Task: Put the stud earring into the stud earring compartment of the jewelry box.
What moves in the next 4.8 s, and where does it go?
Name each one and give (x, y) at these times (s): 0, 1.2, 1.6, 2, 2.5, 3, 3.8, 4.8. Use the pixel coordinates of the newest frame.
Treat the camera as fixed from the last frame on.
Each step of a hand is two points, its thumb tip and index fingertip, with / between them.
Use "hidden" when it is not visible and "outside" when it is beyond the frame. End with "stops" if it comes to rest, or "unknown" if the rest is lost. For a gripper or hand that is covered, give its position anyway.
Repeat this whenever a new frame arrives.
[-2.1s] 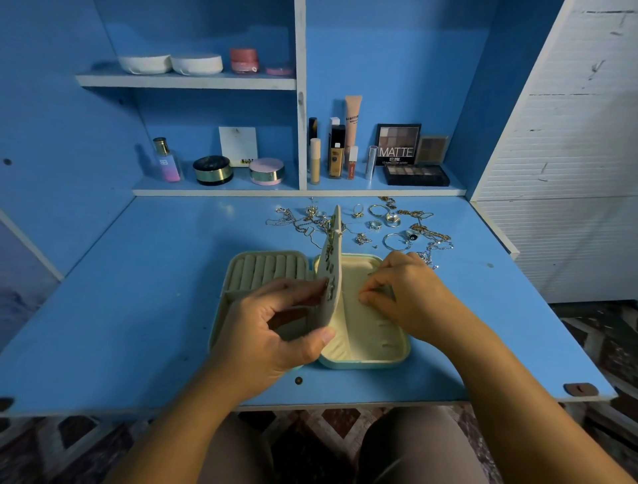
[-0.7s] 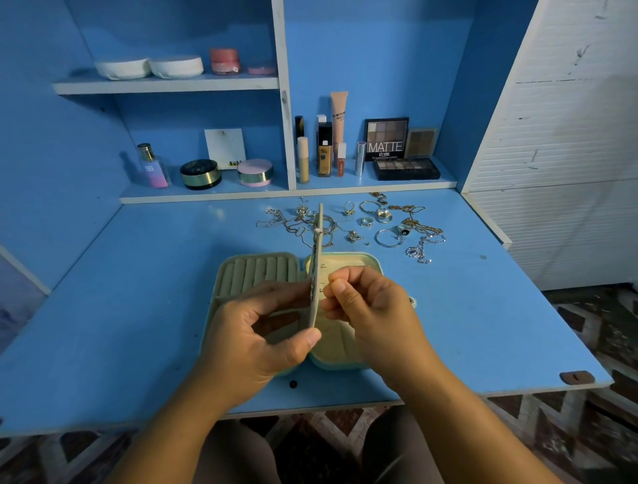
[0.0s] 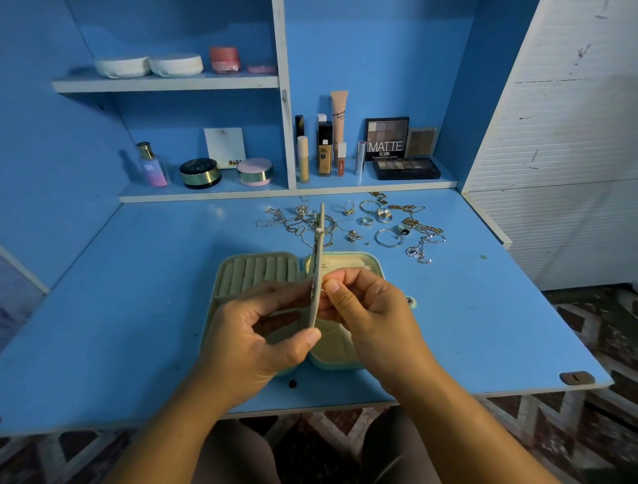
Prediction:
beige perforated earring panel of the jewelry box: (318, 267) (320, 268) (318, 267) (318, 266) (320, 268) (348, 289) (353, 306) (352, 301)
left hand: (312, 330)/(316, 287) (314, 327)/(316, 290) (314, 327)/(319, 289) (315, 325)/(317, 291) (317, 327)/(317, 290) (346, 349)/(343, 297) (353, 355)/(348, 313) (295, 213)/(295, 198)
right hand: (327, 283)/(318, 287) (321, 281)/(317, 289) (322, 290)/(321, 282) (321, 281)/(316, 280) (322, 284)/(321, 282) (388, 270)/(374, 279) (406, 287)/(400, 286) (393, 282)/(386, 265)

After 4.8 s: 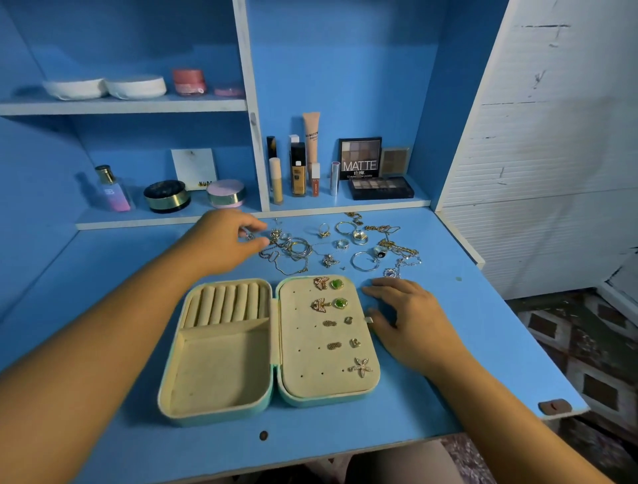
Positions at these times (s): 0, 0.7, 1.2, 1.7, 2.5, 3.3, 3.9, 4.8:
left hand: (267, 240)/(267, 223) (272, 222)/(273, 220) (273, 216)/(275, 224) (269, 211)/(269, 216) (303, 310)/(310, 310) (300, 327)/(300, 331) (304, 304)/(312, 310) (317, 309)/(316, 311)
right hand: (370, 311)/(363, 291) (370, 306)/(361, 291) (370, 307)/(361, 291) (370, 306)/(361, 290) (343, 264)/(338, 255) (372, 300)/(368, 297) (372, 317)/(376, 332) (370, 316)/(371, 325)

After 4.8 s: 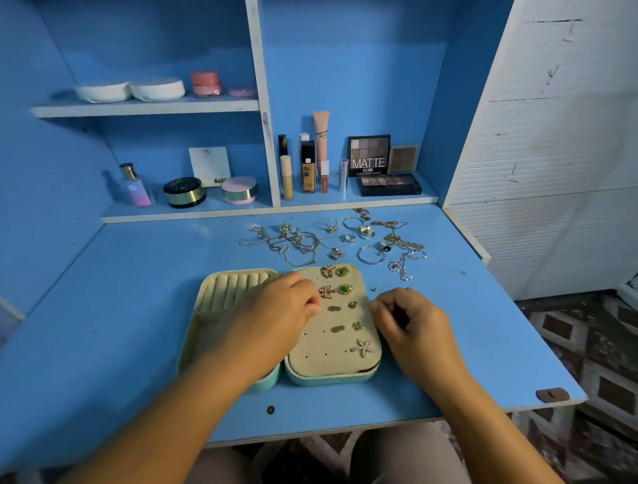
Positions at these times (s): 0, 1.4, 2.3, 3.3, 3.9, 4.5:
beige perforated earring panel of the jewelry box: (332, 320) (295, 289) (289, 288) stops
tiny earring back: (374, 290) hidden (345, 274) (300, 296) (294, 298) hidden
left hand: (323, 297)/(322, 299) (298, 355)/(290, 296) (292, 357)/(286, 299) stops
right hand: (373, 305)/(373, 314) (382, 288)/(378, 281) (350, 276)/(346, 285) (302, 292)/(292, 299) (300, 293)/(294, 291) (294, 294)/(292, 298)

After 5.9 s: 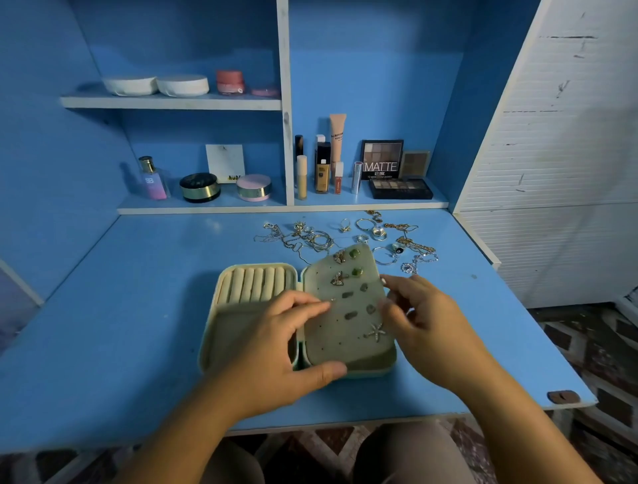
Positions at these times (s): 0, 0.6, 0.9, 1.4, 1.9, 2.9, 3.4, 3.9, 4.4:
left hand: (349, 374)/(337, 300) (350, 370)/(339, 305) (350, 322)/(341, 286) (363, 310)/(343, 257) (346, 315)/(334, 271) stops
right hand: (380, 298)/(365, 289) (398, 300)/(393, 286) (389, 305)/(391, 285) (391, 305)/(390, 286) (399, 254)/(394, 249) (400, 245)/(396, 248) (400, 251)/(398, 249) (349, 291)/(351, 291) (374, 236)/(368, 235)

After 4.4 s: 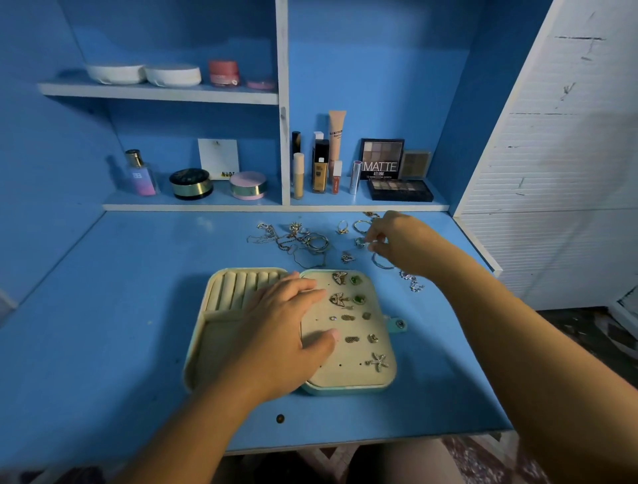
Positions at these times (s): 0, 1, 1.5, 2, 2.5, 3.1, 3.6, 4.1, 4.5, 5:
small silver stud earring: hidden hidden hidden hidden hidden hidden (335, 324) (343, 327) (338, 334) (337, 339)
left hand: (340, 326)/(332, 278) (339, 329)/(331, 277) (338, 330)/(330, 282) (352, 310)/(347, 278) (357, 300)/(366, 292) (353, 290)/(351, 293) (331, 319)/(338, 324) (342, 322)/(346, 326) (342, 318)/(341, 323) (349, 355)/(340, 324)
right hand: (373, 240)/(367, 238) (358, 237)/(354, 232) (382, 283)/(380, 280) (393, 320)/(398, 300) (393, 320)/(397, 300) (393, 321)/(396, 302) (385, 314)/(383, 316) (392, 310)/(390, 313) stops

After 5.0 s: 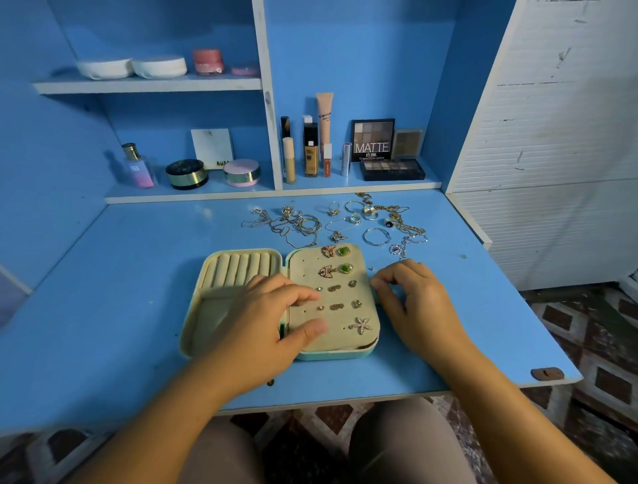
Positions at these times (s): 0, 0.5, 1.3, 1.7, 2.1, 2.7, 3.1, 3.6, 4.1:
beige perforated earring panel of the jewelry box: (332, 298) (316, 277) (291, 268) (287, 266) stops
tiny earring back: (371, 268) hidden hidden hidden hidden (312, 282) (298, 289) (298, 288) hidden
left hand: (329, 321)/(325, 295) (323, 336)/(309, 285) (292, 325)/(294, 294) (283, 328)/(288, 295) (282, 327)/(290, 294) (286, 324)/(295, 292) stops
right hand: (375, 280)/(375, 285) (347, 242)/(341, 248) (373, 265)/(371, 268) (379, 264)/(377, 266) (325, 283)/(329, 287) (317, 281)/(316, 288) (297, 290)/(295, 295) (298, 289)/(295, 293) (292, 289)/(292, 291)

